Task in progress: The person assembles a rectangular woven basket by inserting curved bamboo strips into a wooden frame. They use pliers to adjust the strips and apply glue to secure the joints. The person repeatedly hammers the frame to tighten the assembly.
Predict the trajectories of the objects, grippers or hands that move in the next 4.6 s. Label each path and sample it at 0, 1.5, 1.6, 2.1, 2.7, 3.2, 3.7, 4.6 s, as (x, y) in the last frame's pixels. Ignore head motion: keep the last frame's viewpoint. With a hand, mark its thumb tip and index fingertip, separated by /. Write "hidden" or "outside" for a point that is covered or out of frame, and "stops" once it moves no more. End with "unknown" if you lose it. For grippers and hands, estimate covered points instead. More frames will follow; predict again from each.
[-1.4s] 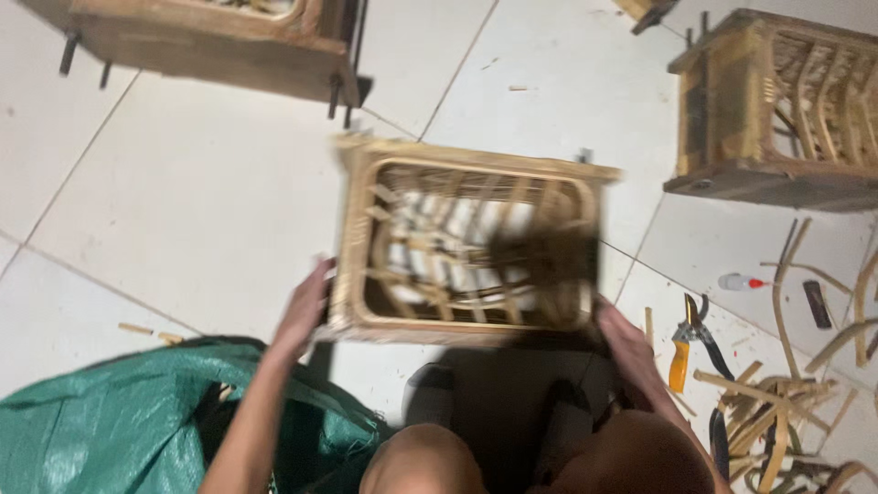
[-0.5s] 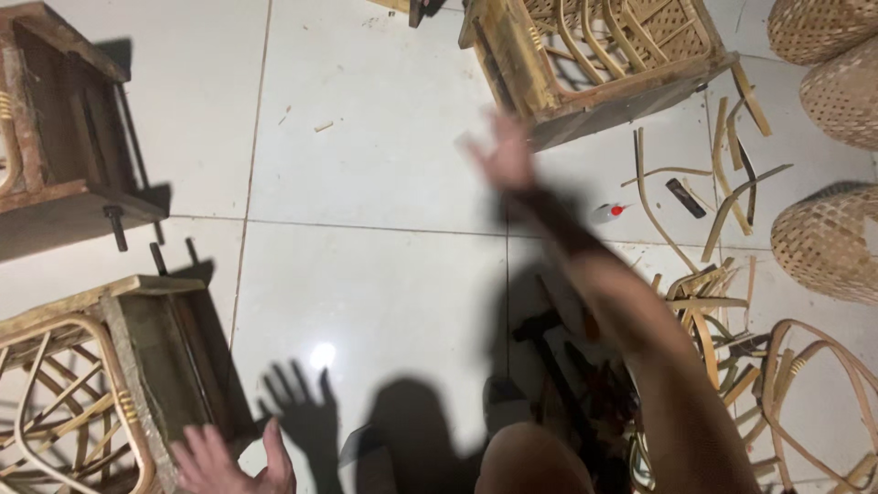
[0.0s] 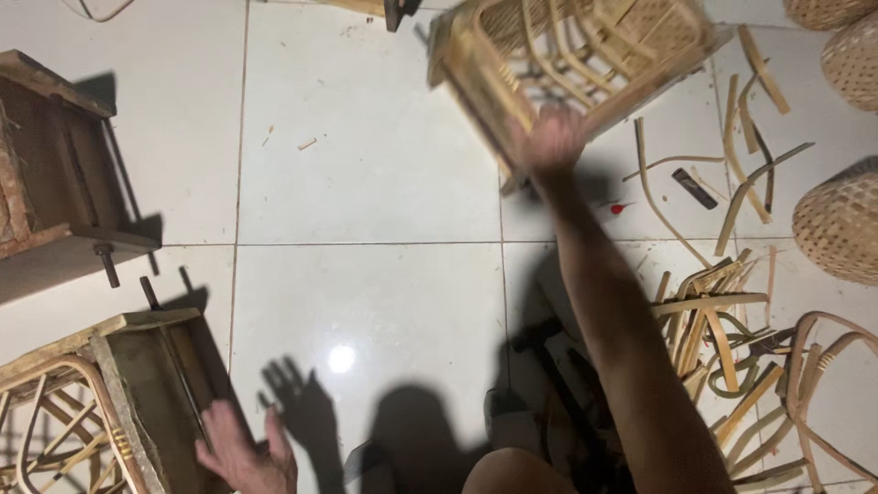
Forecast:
wooden frame with six-strip basket: (576, 69) (416, 267) (411, 265) (410, 255) (405, 237) (403, 242) (388, 252) (387, 254)
hammer: (545, 360) (586, 341) (588, 349) (518, 293) (494, 158) (470, 135) (318, 150) (297, 381)
left hand: (273, 409)/(223, 400) (366, 384)/(401, 365) (353, 376)/(403, 360) (390, 368)/(405, 348) (330, 319)/(317, 297) (331, 312)/(318, 297) (321, 309)/(310, 293) (297, 394)/(320, 370)
right hand: (509, 124)/(541, 117) (581, 364)/(584, 362) (583, 378)/(581, 366) (533, 317)/(526, 308) (508, 168)/(504, 178) (480, 145)/(476, 150) (348, 158)/(342, 152) (351, 383)/(337, 351)

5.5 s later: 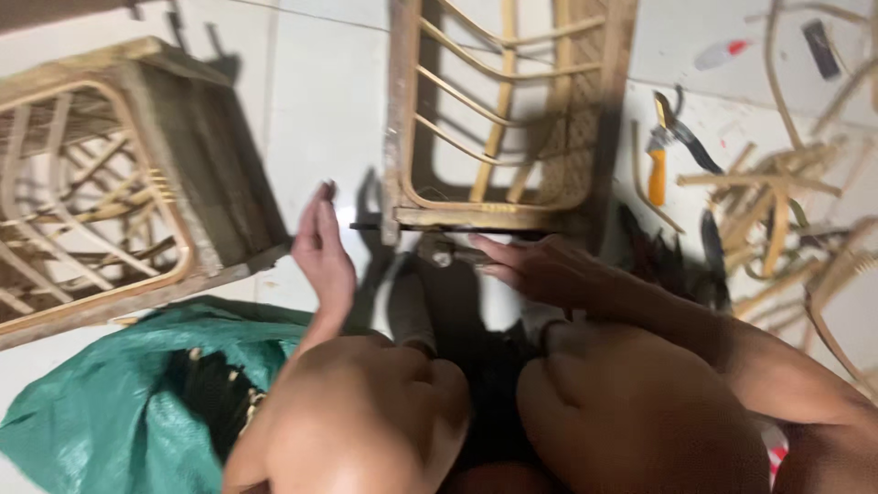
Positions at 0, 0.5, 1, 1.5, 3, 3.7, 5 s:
wooden frame with six-strip basket: (505, 89) (526, 85) (530, 80) (526, 83) (497, 59) (488, 65) (497, 67)
hammer: (456, 252) (496, 218) (609, 220) (623, 202) (398, 174) outside outside
left hand: (327, 210)/(326, 189) (455, 218)/(437, 145) (453, 214)/(455, 167) (460, 236)/(459, 203) (341, 178)/(365, 179) (420, 224)/(435, 197) (414, 229)/(432, 200)
right hand: (494, 273)/(478, 236) (533, 252)/(525, 209) (641, 266)/(647, 229) (656, 236)/(653, 211) (430, 190)/(409, 152) outside outside

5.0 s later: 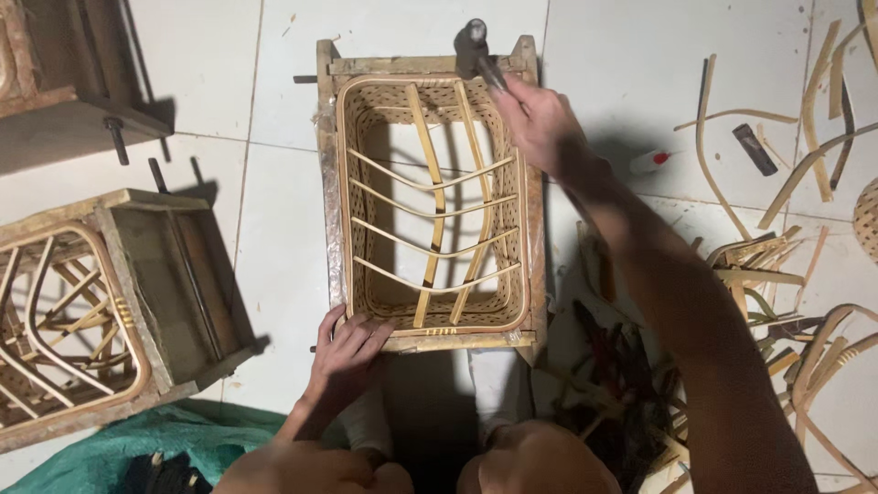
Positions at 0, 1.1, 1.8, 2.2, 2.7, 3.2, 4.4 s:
wooden frame with six-strip basket: (432, 206) (437, 205) (426, 197) (420, 215) (409, 227) (408, 205) (402, 201)
hammer: (486, 69) (533, 103) (551, 238) (550, 204) stops
glue bottle with red cap: (648, 162) (648, 162) (648, 162) (663, 173) (531, 140) (406, 92) (370, 81)
left hand: (377, 348)/(390, 322) (374, 330)/(387, 317) (381, 356)/(384, 320) (367, 348)/(386, 332) (393, 374)/(378, 351) (318, 134)/(278, 104) (309, 139)/(273, 103)
right hand: (502, 94)/(490, 87) (540, 140)/(533, 127) (555, 266)/(564, 246) (658, 169)/(679, 174) (515, 165)/(542, 144) (394, 106)/(407, 75) (385, 93)/(378, 66)

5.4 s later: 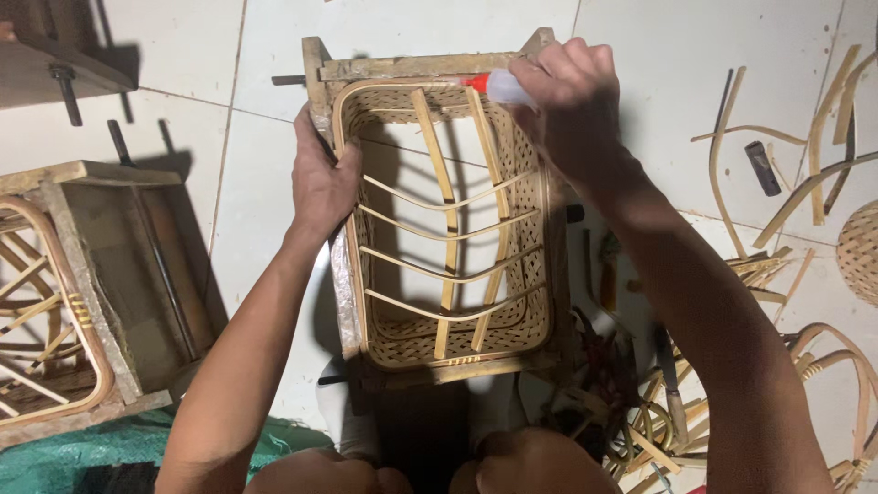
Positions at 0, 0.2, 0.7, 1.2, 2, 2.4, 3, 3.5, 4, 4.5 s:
wooden frame with six-strip basket: (446, 222) (446, 221) (445, 222) (439, 225) (426, 218) (428, 214) (431, 213) (431, 208) (433, 214) (434, 222)
glue bottle with red cap: (502, 86) (505, 89) (539, 85) (541, 86) (575, 196) (571, 192) (567, 246) (566, 263) (570, 303) (565, 354)
left hand: (353, 141)/(312, 97) (353, 144)/(313, 100) (354, 147)/(316, 102) (353, 146)/(317, 99) (349, 147)/(325, 104) (348, 142)/(325, 101) (350, 137)/(328, 92) (347, 135)/(327, 95) (364, 199)/(317, 171) (356, 306)/(336, 261)
right hand: (509, 101)/(516, 73) (514, 98)/(519, 79) (536, 87)/(549, 68) (551, 100)/(556, 72) (573, 199)/(559, 207) (565, 188)/(557, 207) (560, 240)/(554, 259) (562, 257)/(555, 270) (565, 296)/(559, 310) (558, 346)/(554, 358)

